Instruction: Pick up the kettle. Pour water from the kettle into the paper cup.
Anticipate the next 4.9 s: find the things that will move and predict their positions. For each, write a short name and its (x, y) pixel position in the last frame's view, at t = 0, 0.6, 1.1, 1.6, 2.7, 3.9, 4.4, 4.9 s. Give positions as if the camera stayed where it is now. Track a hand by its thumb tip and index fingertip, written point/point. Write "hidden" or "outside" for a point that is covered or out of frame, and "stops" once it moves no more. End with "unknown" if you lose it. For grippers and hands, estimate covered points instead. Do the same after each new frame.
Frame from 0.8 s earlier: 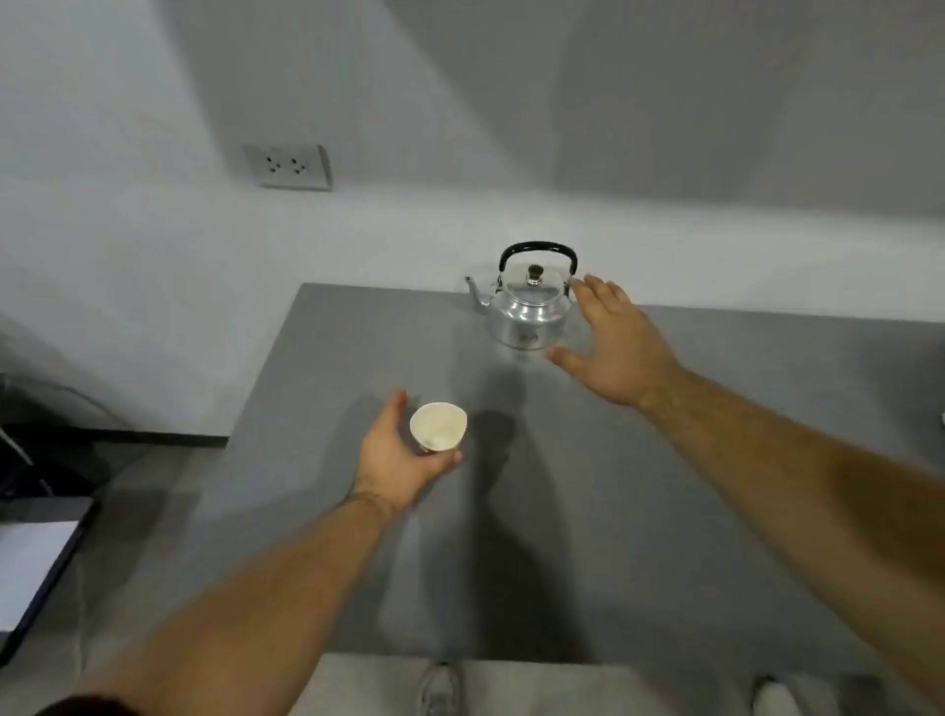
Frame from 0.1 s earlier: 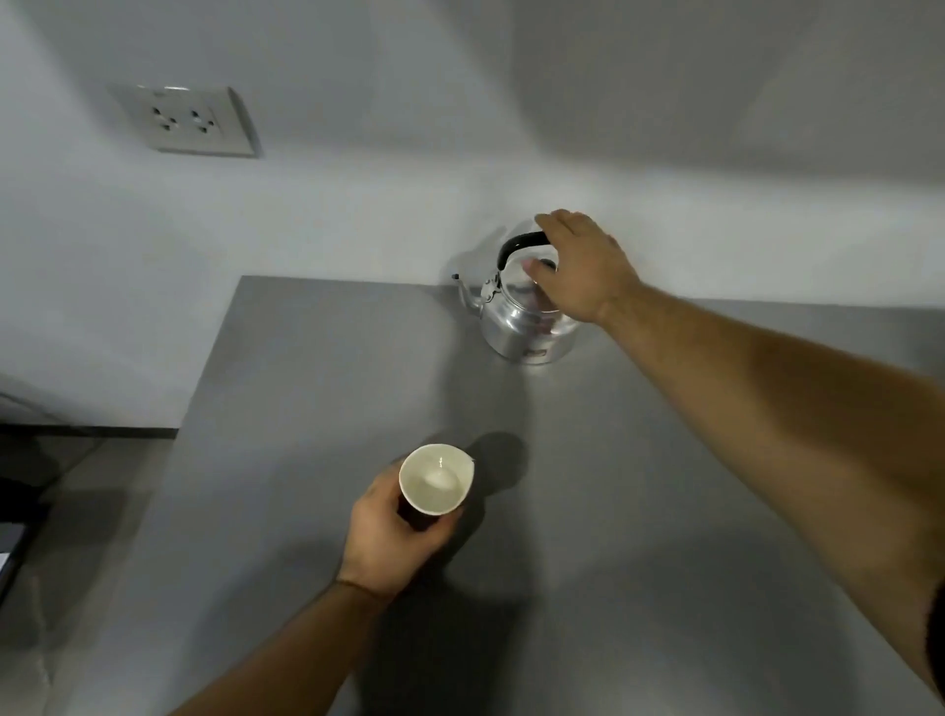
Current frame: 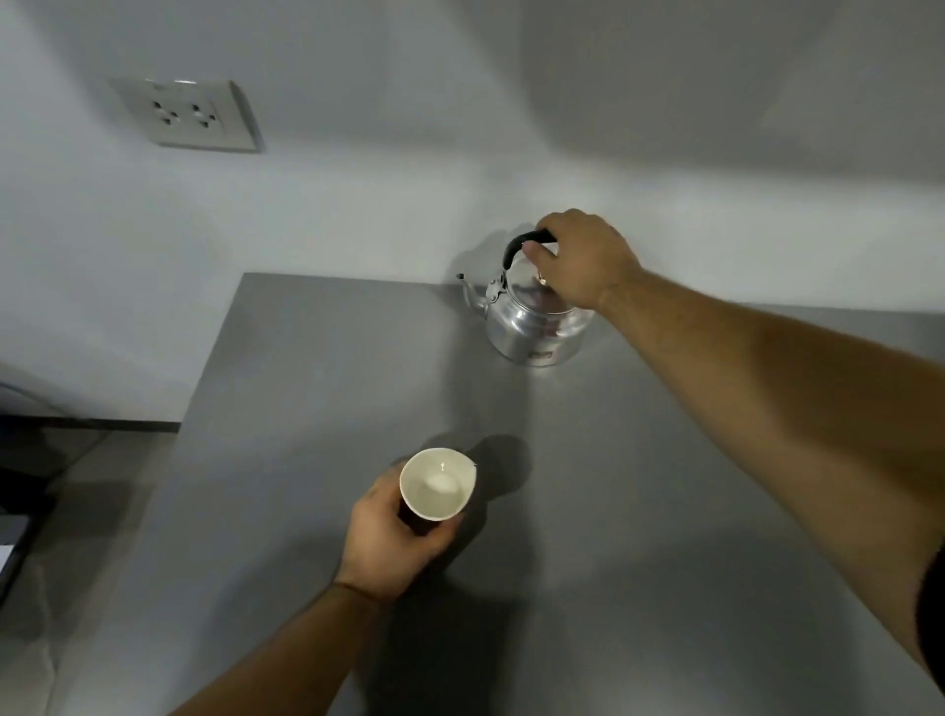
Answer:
silver metal kettle with black handle: (534, 316) (547, 322) (588, 381) (598, 479) (614, 485) (600, 459) (602, 459) (599, 475)
left hand: (462, 520)/(440, 469) (462, 520)/(439, 470) (456, 516)/(437, 473) (459, 518)/(422, 472) (458, 517)/(425, 470) (460, 516)/(421, 471) (459, 515)/(421, 474) (459, 518)/(421, 479)
right hand: (529, 242)/(541, 233) (538, 252)/(541, 257) (604, 283)/(592, 288) (564, 394)/(553, 382) (484, 425)/(528, 439) (462, 426)/(506, 426) (472, 417)/(514, 419) (478, 439)/(524, 443)

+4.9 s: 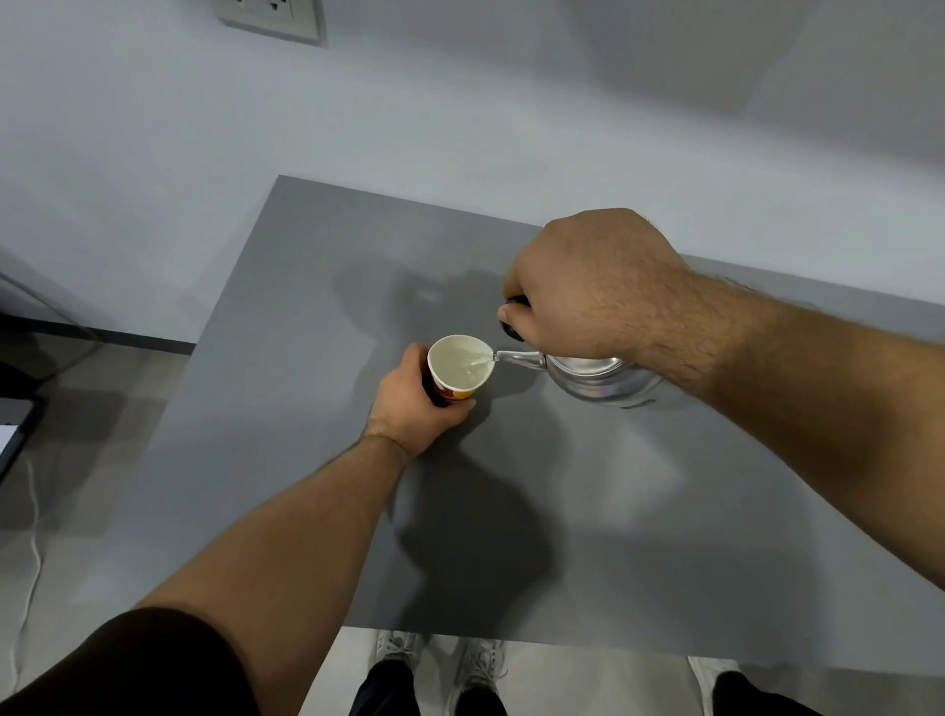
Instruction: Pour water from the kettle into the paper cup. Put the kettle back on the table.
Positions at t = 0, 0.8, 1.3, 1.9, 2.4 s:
silver metal kettle with black handle: (605, 359) (577, 337) (571, 270) (559, 232) (558, 231)
left hand: (473, 401)/(441, 367) (475, 404)/(459, 358) (477, 403)/(464, 355) (478, 402)/(455, 342) (479, 405)/(455, 346)
right hand: (514, 303)/(550, 315) (586, 270)/(583, 280) (581, 198)/(575, 214) (566, 159)/(558, 169) (565, 156)/(558, 170)

